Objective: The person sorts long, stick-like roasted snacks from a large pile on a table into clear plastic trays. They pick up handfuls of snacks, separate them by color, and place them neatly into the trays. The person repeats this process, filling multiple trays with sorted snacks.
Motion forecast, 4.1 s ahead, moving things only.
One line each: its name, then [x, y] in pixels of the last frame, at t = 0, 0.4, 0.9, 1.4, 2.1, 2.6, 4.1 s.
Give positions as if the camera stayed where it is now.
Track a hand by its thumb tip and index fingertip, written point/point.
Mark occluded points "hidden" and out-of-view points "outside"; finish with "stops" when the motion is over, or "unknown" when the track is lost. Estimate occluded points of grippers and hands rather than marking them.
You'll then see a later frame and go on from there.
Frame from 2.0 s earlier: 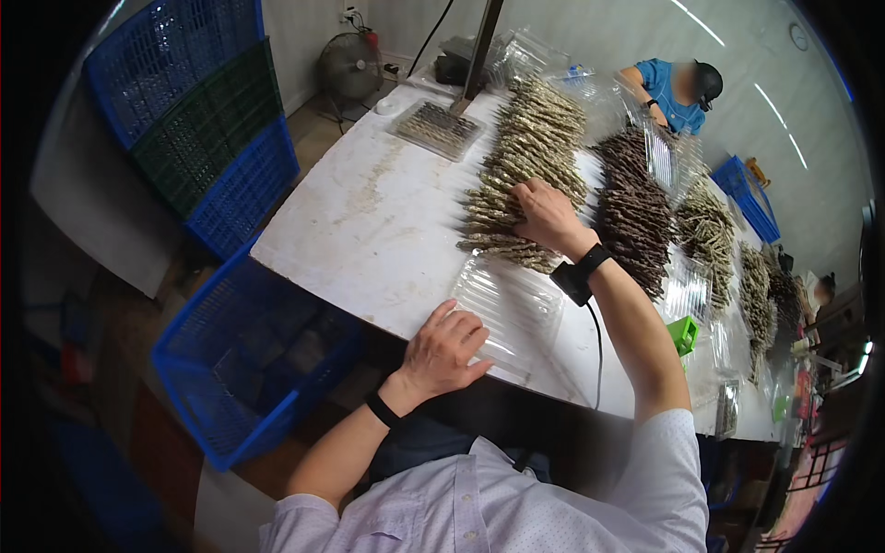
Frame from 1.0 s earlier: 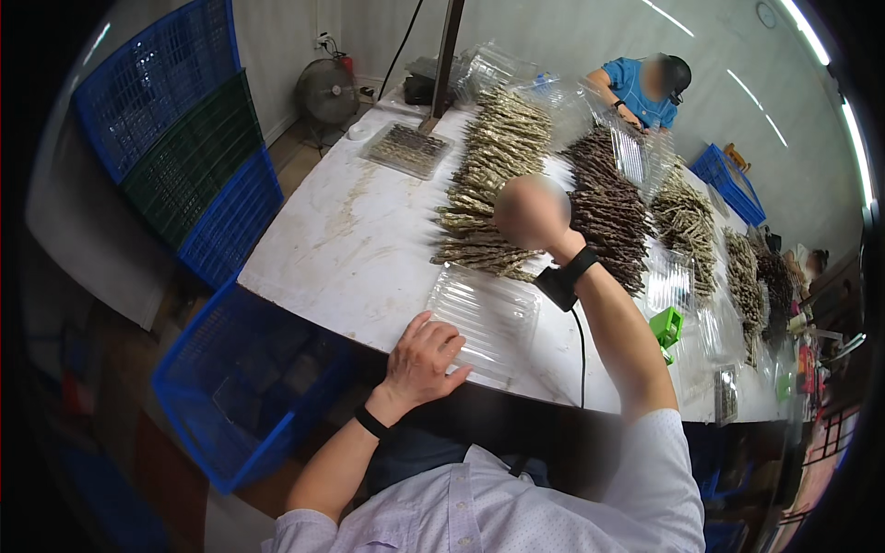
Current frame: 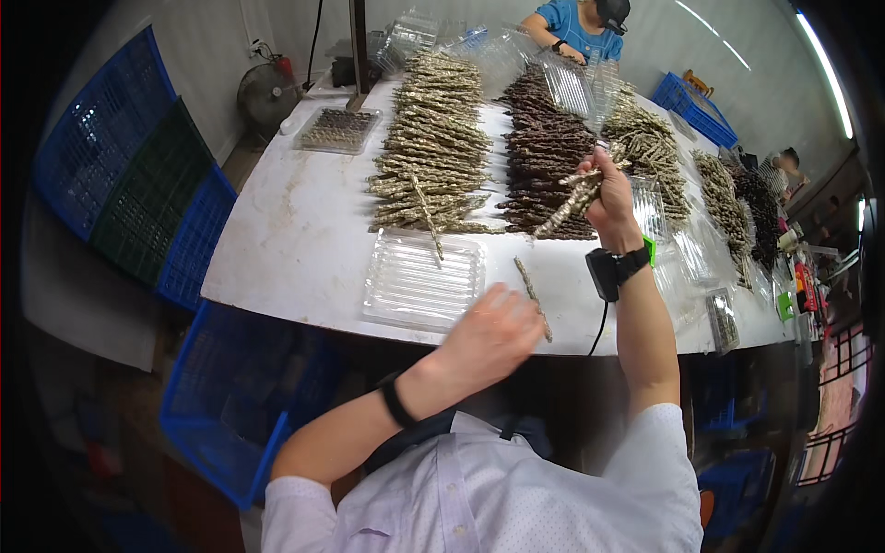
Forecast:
bunch of pale snack sticks: [581, 195] [624, 247] [628, 263] [637, 284] [622, 285] [612, 253] [580, 268]
left hand: [522, 339]/[532, 321] [557, 320]/[554, 315] [423, 197]/[426, 191] [490, 215]/[492, 197] [558, 284]/[540, 293] [300, 413]/[300, 406] [285, 406]/[274, 406]
right hand: [598, 147]/[593, 153] [644, 188]/[636, 185] [651, 210]/[639, 203] [661, 240]/[648, 227] [642, 239]/[629, 230] [615, 221]/[614, 204] [553, 266]/[577, 247]

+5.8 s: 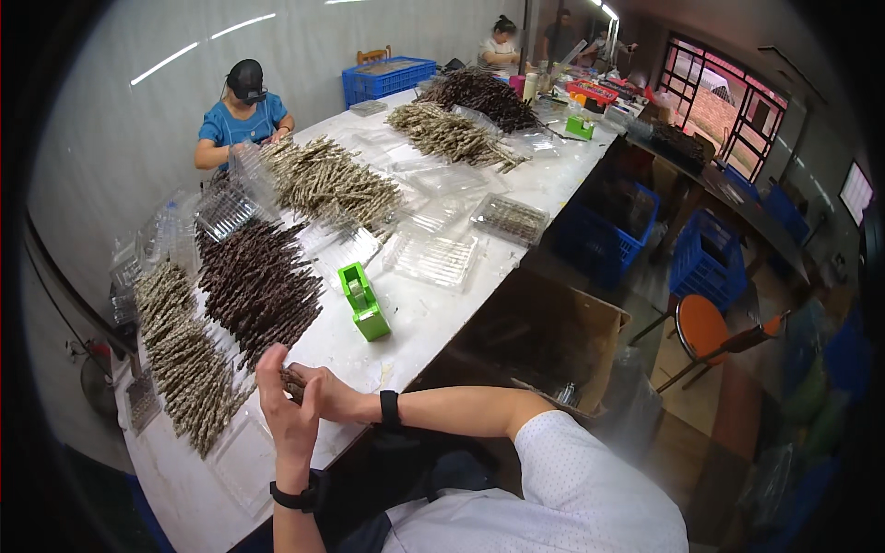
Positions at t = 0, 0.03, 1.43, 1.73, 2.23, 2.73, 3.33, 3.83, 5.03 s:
bunch of pale snack sticks: [292, 382] [291, 380] [312, 371] [299, 400] [295, 398] [297, 396] [300, 395] [289, 376] [283, 379]
left hand: [310, 382]/[277, 353] [311, 380]/[271, 348] [307, 409]/[278, 382] [314, 409]/[258, 369] [303, 381]/[292, 362] [312, 378]/[301, 356] [313, 380]/[305, 365] [300, 365]/[286, 345] [266, 422]/[221, 406]
right hand: [286, 397]/[286, 380] [285, 395]/[287, 376] [304, 388]/[311, 376] [302, 419]/[289, 399] [294, 409]/[286, 390] [294, 403]/[292, 387] [297, 403]/[296, 388] [294, 402]/[278, 365] [290, 404]/[288, 399]

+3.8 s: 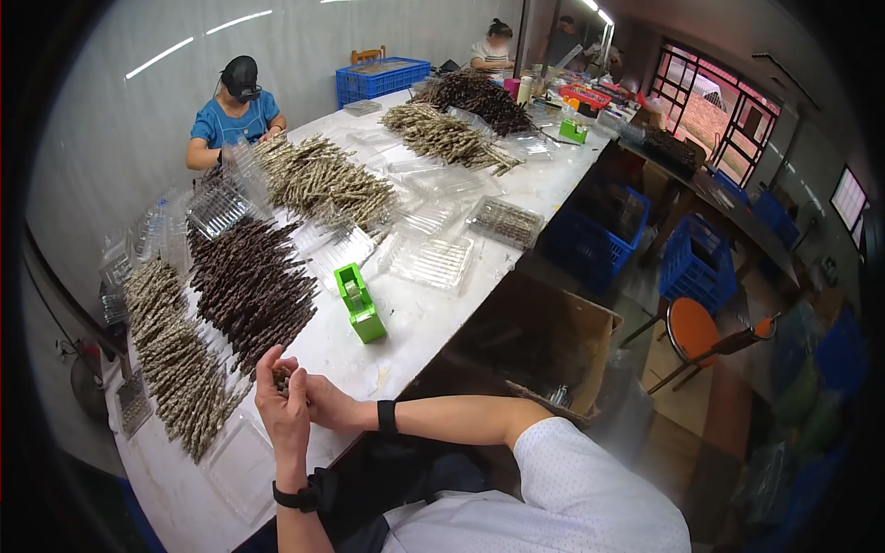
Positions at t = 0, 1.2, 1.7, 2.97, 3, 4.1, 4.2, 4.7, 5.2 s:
clear ribbed plastic tray: [242, 466] [242, 466] [250, 467] [253, 468] [253, 469] [260, 473] stops
bunch of pale snack sticks: [285, 380] [279, 382] [217, 442] [240, 463] [240, 465] [221, 456] [218, 455] [234, 463] [252, 468]
left hand: [296, 369]/[281, 349] [262, 427]/[216, 411] [284, 489]/[277, 485] [286, 491]/[274, 485] stops
right hand: [289, 406]/[273, 369] [286, 408]/[284, 403] [234, 462]/[235, 445] [255, 474]/[252, 456] [256, 475]/[252, 458] [239, 472]/[242, 454] [235, 472]/[239, 455] [247, 470]/[245, 459] [266, 476]/[264, 464]

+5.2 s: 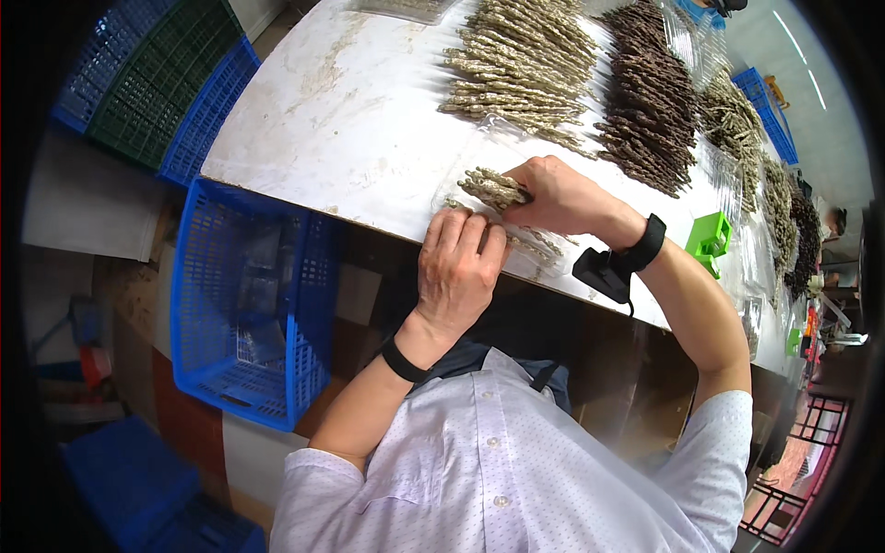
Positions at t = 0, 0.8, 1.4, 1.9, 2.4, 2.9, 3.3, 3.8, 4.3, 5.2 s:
bunch of pale snack sticks: [499, 191] [517, 175] [509, 187] [532, 166] [515, 190] [516, 193] [551, 141] [524, 171] [515, 190] [514, 203]
left hand: [500, 244]/[496, 230] [498, 248]/[504, 221] [499, 247]/[502, 223] [497, 247]/[502, 221] [498, 244]/[500, 224] [499, 247]/[503, 223] [499, 246]/[502, 224] [500, 247]/[503, 222] [499, 244]/[502, 226] [518, 255]/[520, 246]
right hand: [509, 216]/[514, 204] [513, 204]/[529, 191] [509, 211]/[522, 199] [531, 194]/[544, 186] [520, 213]/[531, 198] [519, 210]/[526, 193] [537, 162]/[556, 165] [520, 196]/[538, 183] [515, 200]/[530, 184] [521, 211]/[539, 205]

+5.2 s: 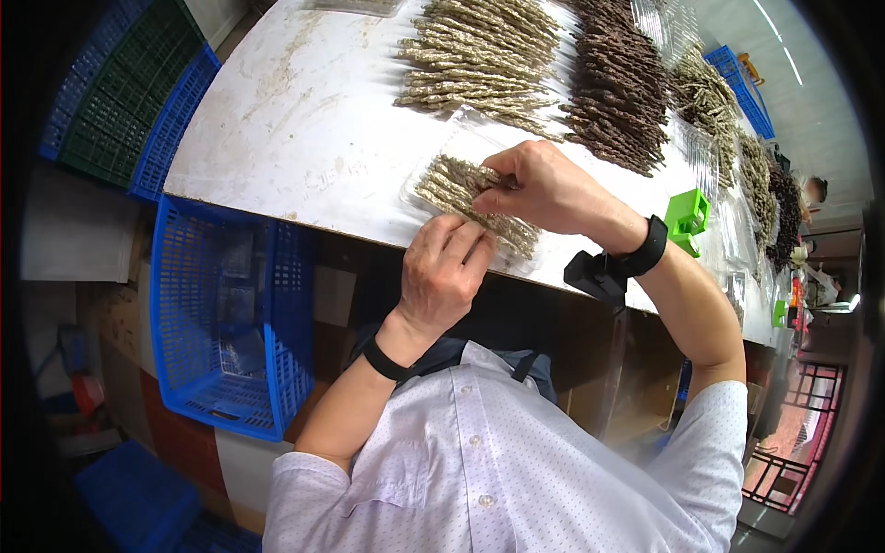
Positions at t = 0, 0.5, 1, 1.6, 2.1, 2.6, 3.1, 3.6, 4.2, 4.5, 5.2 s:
clear ribbed plastic tray: [478, 189] [480, 188] [485, 190] [483, 190] [485, 190] [487, 190] [491, 193] [489, 203] stops
bunch of pale snack sticks: [477, 194] [466, 195] [478, 200] [473, 199] [475, 201] [482, 202] [482, 207] [479, 219] stops
bunch of dark brown snack sticks: hidden hidden hidden hidden hidden hidden hidden [611, 142] [608, 140] [660, 128] [659, 208]
left hand: [486, 247]/[486, 237] [481, 245]/[485, 233] [474, 245]/[483, 230] [479, 240]/[483, 227] [478, 241]/[481, 227] [479, 248]/[482, 211] [488, 260]/[492, 217] [475, 272]/[485, 225] [466, 260]/[483, 225] stops
right hand: [484, 201]/[504, 194] [473, 212]/[481, 199] [478, 187]/[500, 180] [481, 213]/[500, 203] [498, 216]/[496, 204] [509, 194]/[516, 187] [549, 154]/[558, 151] [621, 151]/[615, 132] [615, 154]/[616, 129] [645, 130]/[656, 115] [646, 193]/[656, 187]

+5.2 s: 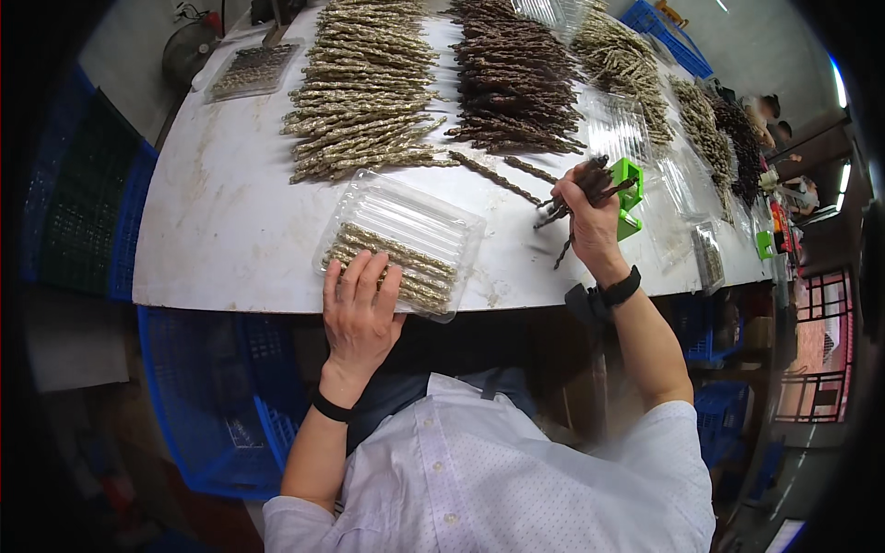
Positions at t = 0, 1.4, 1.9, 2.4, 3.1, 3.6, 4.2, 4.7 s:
bunch of dark brown snack sticks: [581, 194] [400, 204] [397, 215] [427, 184] [448, 168] [428, 185] [424, 170] [441, 168]
left hand: [395, 303]/[396, 268] [417, 293]/[425, 264] stops
right hand: [562, 183]/[573, 173] [408, 225]/[403, 201] [402, 232]/[401, 209] [410, 219]/[421, 195] [429, 194]/[436, 191] [418, 209]/[435, 193] [400, 203]/[426, 187] [416, 191]/[421, 183]

